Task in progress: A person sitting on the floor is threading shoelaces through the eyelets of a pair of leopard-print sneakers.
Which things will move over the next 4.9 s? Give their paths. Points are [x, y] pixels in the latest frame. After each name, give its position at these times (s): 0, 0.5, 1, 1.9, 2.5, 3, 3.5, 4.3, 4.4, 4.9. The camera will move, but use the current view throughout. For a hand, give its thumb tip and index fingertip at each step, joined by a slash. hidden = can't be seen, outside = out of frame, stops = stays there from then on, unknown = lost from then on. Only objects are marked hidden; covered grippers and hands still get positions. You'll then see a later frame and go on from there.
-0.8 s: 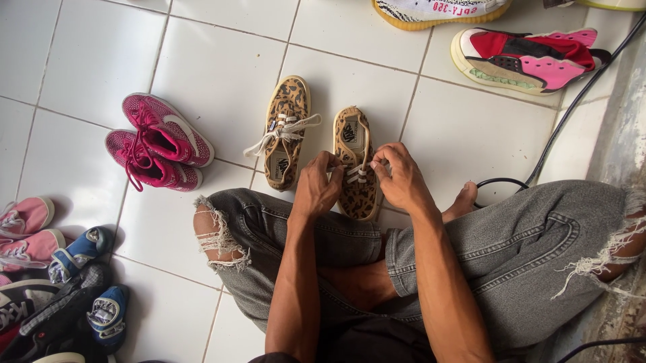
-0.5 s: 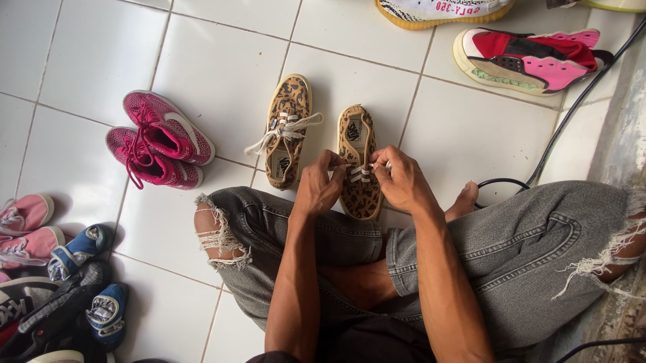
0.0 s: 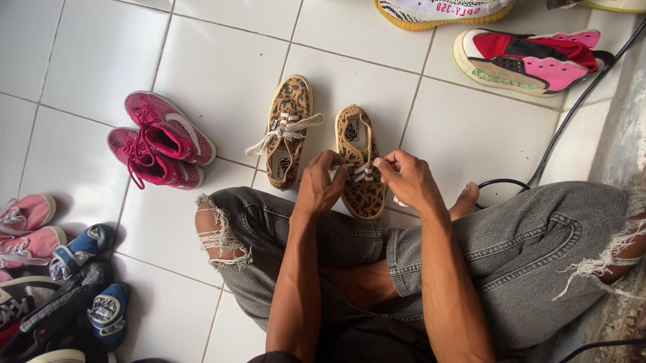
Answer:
white shoelace: [363, 171] [384, 182] [368, 173] [361, 177] [360, 160] [352, 167] [363, 170] [393, 162] [386, 161] [367, 167]
left hand: [345, 168]/[343, 166] [370, 168]/[369, 162] [359, 158]/[363, 153] [366, 174]/[370, 164] [326, 151]/[335, 149] [395, 186]/[392, 188] [390, 187]/[387, 190] [351, 158]/[361, 152] [348, 157]/[360, 149] [346, 156]/[357, 150]
right hand: [379, 163]/[382, 174] [379, 160]/[369, 161] [386, 164]/[374, 154] [361, 176]/[353, 167] [403, 171]/[410, 161] [370, 172]/[374, 158] [382, 160]/[377, 154] [422, 141]/[421, 130] [406, 150]/[401, 139] [369, 151]/[364, 146]

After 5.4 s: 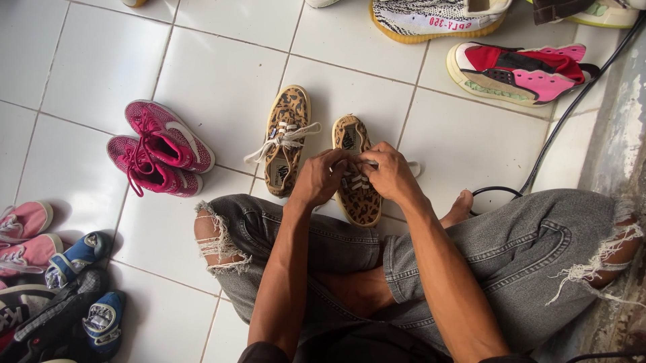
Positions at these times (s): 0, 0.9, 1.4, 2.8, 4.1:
left hand: [344, 163]/[354, 158] [349, 170]/[346, 169] [339, 163]/[338, 164] [350, 170]/[340, 166] [350, 173]/[344, 171]
right hand: [362, 168]/[359, 160] [361, 168]/[356, 165] [367, 167]/[359, 159] [371, 165]/[361, 162] [372, 162]/[377, 160]

